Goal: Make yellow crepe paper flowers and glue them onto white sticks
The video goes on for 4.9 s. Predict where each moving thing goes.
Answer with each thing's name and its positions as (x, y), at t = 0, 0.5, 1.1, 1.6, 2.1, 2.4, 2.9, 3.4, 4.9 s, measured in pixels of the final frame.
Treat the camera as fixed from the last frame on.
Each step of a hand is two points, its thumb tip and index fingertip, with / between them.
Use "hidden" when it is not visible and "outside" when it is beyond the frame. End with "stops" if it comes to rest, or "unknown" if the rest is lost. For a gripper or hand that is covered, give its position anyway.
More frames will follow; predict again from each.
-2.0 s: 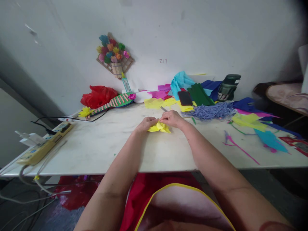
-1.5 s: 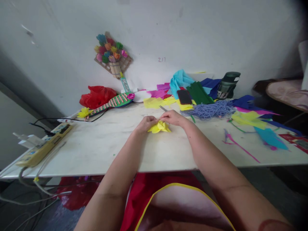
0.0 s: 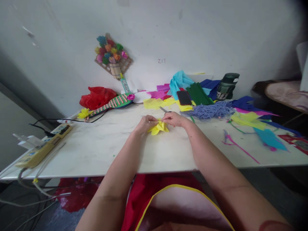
yellow crepe paper flower: (159, 128) (159, 128) (160, 126) (160, 127) (158, 123) (158, 124) (158, 122) (159, 121) (156, 123)
left hand: (159, 123)/(157, 123) (158, 123)/(158, 123) (159, 120)/(158, 124) (159, 121)/(159, 123) (154, 115)/(156, 117) (156, 118)/(156, 121) (155, 117)/(154, 118) (158, 120)/(153, 117) (155, 117)/(155, 120)
right hand: (163, 121)/(161, 122) (162, 122)/(162, 124) (162, 121)/(162, 123) (162, 121)/(162, 123) (163, 118)/(161, 119) (162, 119)/(161, 119) (162, 117)/(161, 117) (163, 116)/(162, 116) (162, 118)/(160, 119)

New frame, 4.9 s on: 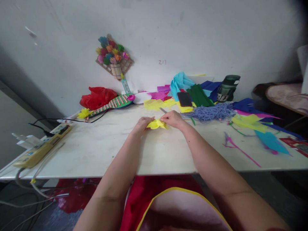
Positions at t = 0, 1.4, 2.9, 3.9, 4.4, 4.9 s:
left hand: (155, 118)/(155, 121) (157, 121)/(155, 123) (158, 124)/(158, 126) stops

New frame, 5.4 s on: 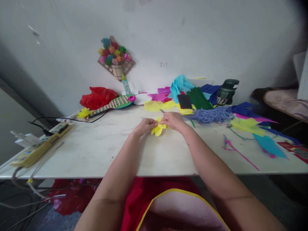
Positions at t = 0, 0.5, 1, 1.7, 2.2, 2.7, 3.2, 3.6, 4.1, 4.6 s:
yellow crepe paper flower: (158, 128) (157, 127) (158, 124) (158, 123) (155, 124) (155, 126) (155, 124) (157, 123) (155, 118) (154, 115)
thin white stick: (171, 120) (171, 119) (172, 119) (171, 118) (171, 118) (170, 119) (170, 118) (172, 118) (176, 116) (167, 113)
left hand: (159, 125)/(158, 126) (158, 122)/(158, 125) (160, 126)/(160, 123) (159, 122)/(158, 120) (155, 117)/(156, 120) (156, 121)/(154, 123) (156, 122)/(156, 119) (156, 125)/(156, 120) (153, 122)/(153, 116) (151, 119)/(149, 111)
right hand: (161, 121)/(161, 122) (161, 121)/(161, 122) (161, 119)/(161, 120) (161, 118)/(162, 119) (160, 118)/(161, 120) (160, 120)/(159, 121) (160, 118)/(158, 118) (162, 118)/(160, 119) (166, 116)/(164, 115) (165, 114)/(166, 118)

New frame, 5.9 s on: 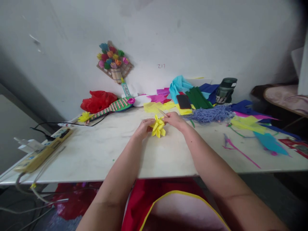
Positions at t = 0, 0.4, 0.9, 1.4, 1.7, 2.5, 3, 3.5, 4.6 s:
thin white stick: (164, 114) (164, 115) (163, 114) (160, 117) (162, 118) (162, 119) (161, 118) (159, 119) (158, 120)
left hand: (155, 121)/(159, 121) (156, 122)/(158, 123) (153, 120)/(153, 121) (150, 120)/(151, 120) (150, 119)/(150, 120) (150, 120)/(151, 120) (153, 120)/(154, 121) (153, 122)/(154, 115) (154, 122)/(154, 122)
right hand: (163, 119)/(164, 122) (162, 121)/(166, 123) (163, 114)/(165, 119) (164, 119)/(160, 116) (167, 119)/(162, 116) (167, 120)/(162, 117) (164, 121)/(158, 116) (163, 121)/(156, 118) (161, 123)/(154, 120)

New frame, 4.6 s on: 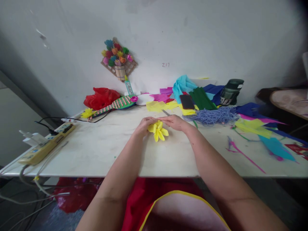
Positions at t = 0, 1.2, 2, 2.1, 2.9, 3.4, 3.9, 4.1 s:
right hand: (164, 122)/(157, 119) (163, 123)/(161, 123) (161, 121)/(161, 122) (161, 121)/(161, 122) (163, 119)/(161, 121) (167, 122)/(162, 119) (167, 123)/(162, 123) (166, 124)/(162, 124)

